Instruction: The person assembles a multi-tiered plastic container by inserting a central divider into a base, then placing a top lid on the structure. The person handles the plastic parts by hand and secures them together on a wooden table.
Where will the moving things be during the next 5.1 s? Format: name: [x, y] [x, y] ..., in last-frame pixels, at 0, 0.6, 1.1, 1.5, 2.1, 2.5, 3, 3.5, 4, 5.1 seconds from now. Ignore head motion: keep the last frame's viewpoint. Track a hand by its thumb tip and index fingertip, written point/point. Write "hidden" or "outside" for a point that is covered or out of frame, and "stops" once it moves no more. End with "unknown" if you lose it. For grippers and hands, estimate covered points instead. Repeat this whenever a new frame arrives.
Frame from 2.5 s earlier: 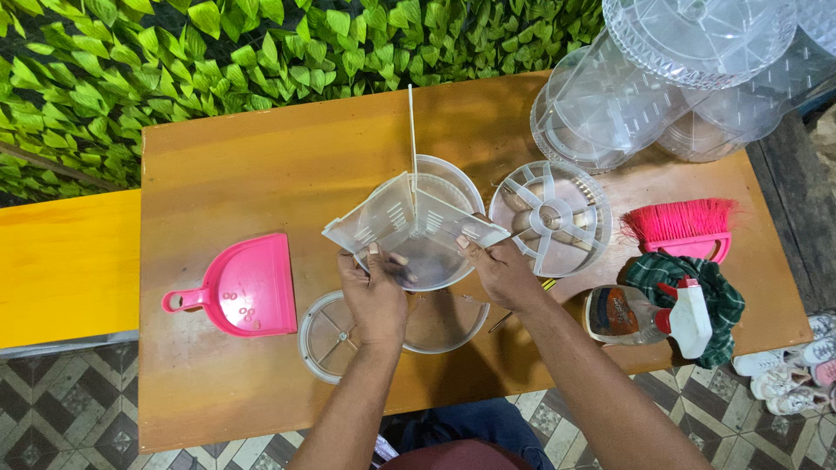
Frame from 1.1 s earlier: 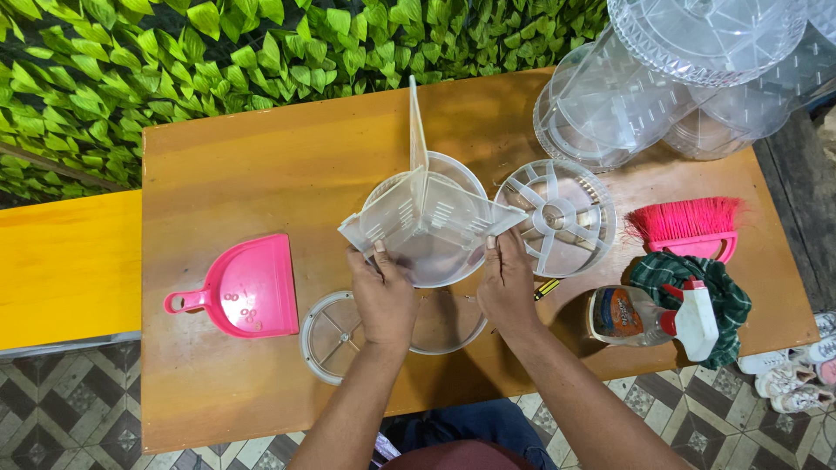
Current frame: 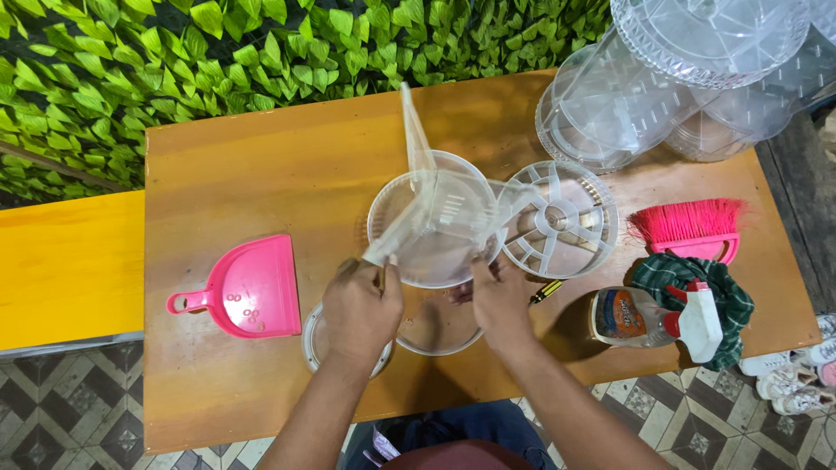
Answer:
clear plastic three-panel divider rack with round base: [434, 211] [448, 206] [452, 205] [450, 208] [445, 209] stops
left hand: [393, 261]/[383, 283] [414, 269]/[420, 231] [430, 280]/[434, 223] [429, 266]/[443, 226] [432, 233]/[434, 229] [433, 230]/[437, 233] [430, 229]/[436, 237] [424, 232]/[430, 240] [351, 280]/[355, 279] [249, 329]/[243, 317]
right hand: [475, 254]/[465, 257] [490, 237]/[480, 248] [499, 230]/[485, 239] [501, 226]/[499, 199] [487, 224]/[490, 195] [470, 278]/[513, 228] [432, 288]/[452, 251] [431, 291]/[438, 270] [448, 285]/[451, 255] [444, 283]/[449, 253]

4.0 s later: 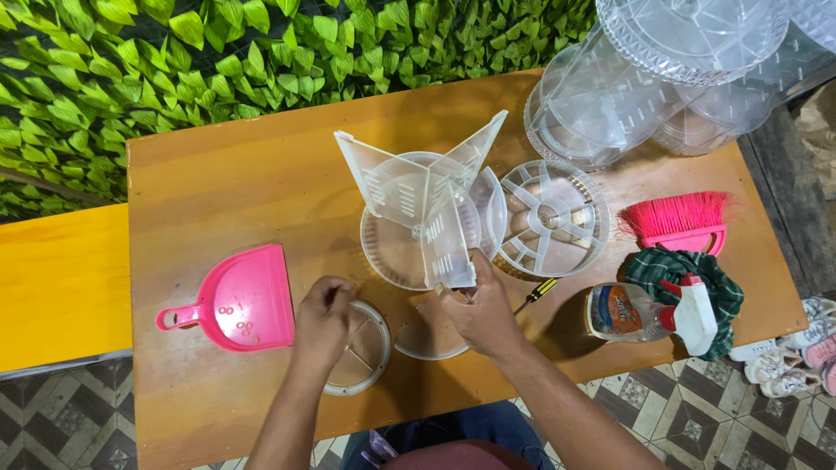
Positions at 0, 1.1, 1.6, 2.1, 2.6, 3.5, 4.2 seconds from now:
left hand: [345, 290]/[349, 289] [242, 346]/[235, 333] [248, 339]/[241, 342] [257, 336]/[256, 333] [312, 297]/[304, 285] [410, 237]/[409, 224] [407, 243]/[403, 229]
right hand: [443, 290]/[445, 261] [439, 289]/[442, 259] [442, 288]/[446, 256] [450, 285]/[451, 270] [450, 280]/[451, 263] [429, 297]/[434, 275] [430, 297]/[435, 273]

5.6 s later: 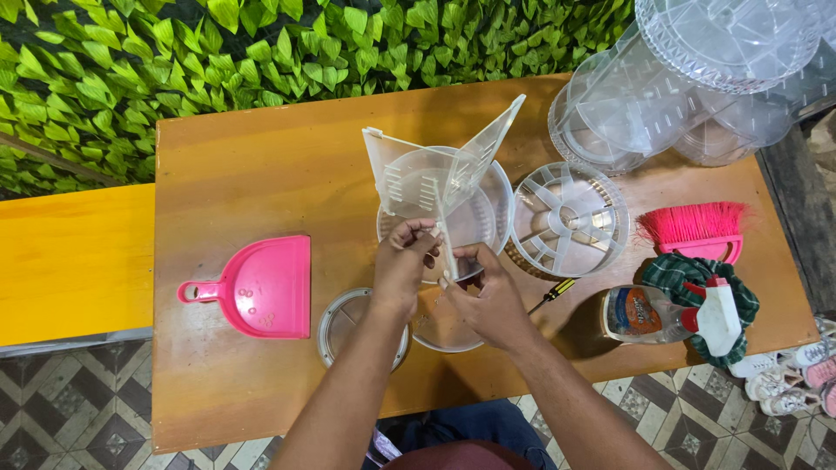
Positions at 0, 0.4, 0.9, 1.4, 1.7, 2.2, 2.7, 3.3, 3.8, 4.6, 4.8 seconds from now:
left hand: [436, 232]/[435, 225] [439, 229]/[441, 227] [433, 182]/[419, 185] [472, 155]/[463, 157] [468, 161]/[450, 170] [469, 162]/[441, 183] [458, 163]/[439, 180] [457, 166]/[440, 183] [461, 163]/[440, 177] [372, 164]/[351, 129] [382, 190]/[377, 162]
right hand: [444, 283]/[452, 260] [472, 277]/[464, 239] [493, 237]/[530, 201] [492, 207]/[491, 209] [496, 207]/[495, 207] [492, 205]/[490, 206] [487, 206]/[486, 204] [482, 214]/[467, 189] [491, 202]/[473, 196] [501, 207]/[489, 199] [505, 209]/[494, 201]

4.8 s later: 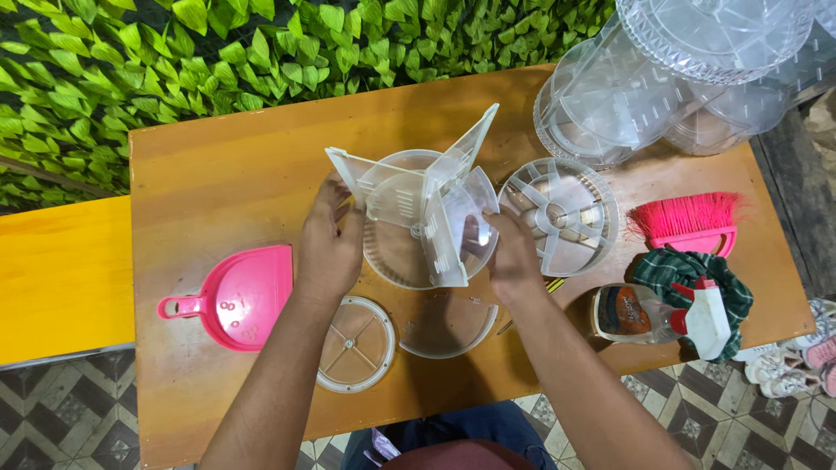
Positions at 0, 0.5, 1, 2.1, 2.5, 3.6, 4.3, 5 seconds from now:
clear plastic wedge-shaped tray: [447, 326] [447, 326] [446, 322] [462, 319] [457, 324] [454, 333] [457, 333] [458, 342]
left hand: [359, 203]/[353, 172] [371, 265]/[362, 244] [387, 293]/[380, 279] [435, 289]/[418, 296] [420, 294]/[412, 275] [251, 335]/[249, 332] [266, 329]/[264, 333] [365, 322]/[360, 324]
right hand: [491, 213]/[480, 205] [475, 316]/[477, 307] [476, 304]/[479, 289] [467, 335]/[468, 314] [467, 340]/[468, 319] [453, 336]/[451, 318] [459, 339]/[489, 289] [476, 317]/[473, 300]

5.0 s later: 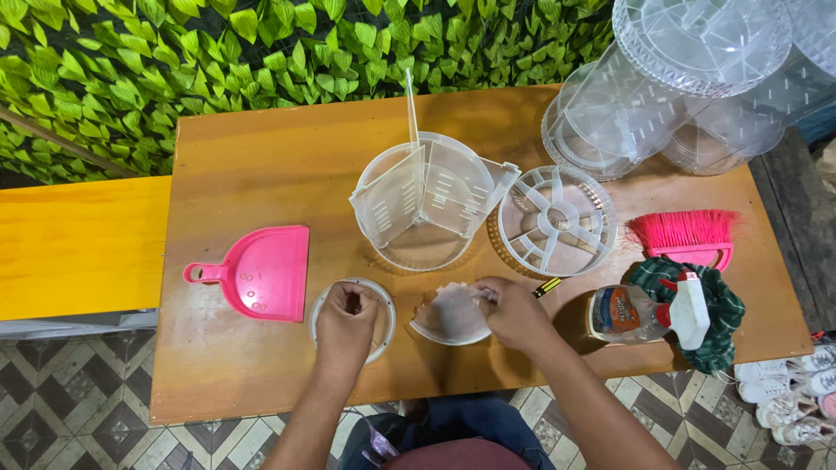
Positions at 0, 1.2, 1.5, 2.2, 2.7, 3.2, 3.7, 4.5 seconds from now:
clear plastic wedge-shaped tray: [453, 315] [467, 259] [450, 259] [439, 254] [429, 243] [427, 239] stops
left hand: [371, 294]/[365, 296] [349, 255]/[347, 254] [350, 255]/[356, 247] [356, 246]/[357, 236] [371, 238]/[369, 237] [371, 240]/[368, 240] stops
right hand: [473, 299]/[471, 283] [513, 244]/[504, 239] [491, 259]/[488, 253] [477, 246]/[472, 245] [466, 240]/[463, 238] [464, 234]/[460, 235] stops

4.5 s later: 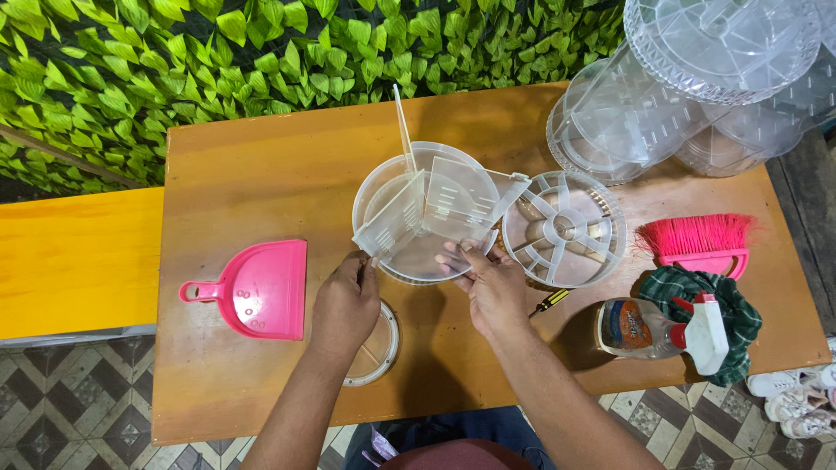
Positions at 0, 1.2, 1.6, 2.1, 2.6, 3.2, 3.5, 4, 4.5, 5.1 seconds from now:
clear plastic three-panel divider rack with round base: [426, 208] [426, 206] [429, 206] [428, 207] [446, 209] [471, 209] [469, 208] [473, 209] [418, 207] [418, 208]
clear plastic wedge-shaped tray: [427, 251] [438, 258] [437, 257] [434, 257] [444, 261] [441, 257] [439, 257] [438, 257] [423, 252] [421, 255]
left hand: [372, 264]/[370, 260] [377, 257]/[369, 268] [384, 263]/[377, 267] [379, 269]/[371, 276] [431, 197]/[438, 150] [452, 184]/[453, 178] [449, 186]/[450, 183] [438, 194]/[442, 190] [301, 238]/[295, 207] [368, 261]/[369, 270]
right hand: [467, 244]/[462, 244] [474, 240]/[478, 224] [471, 241]/[480, 222] [469, 242]/[479, 226] [464, 245]/[477, 228] [467, 242]/[477, 225] [468, 239]/[484, 222] [465, 239]/[476, 222] stops

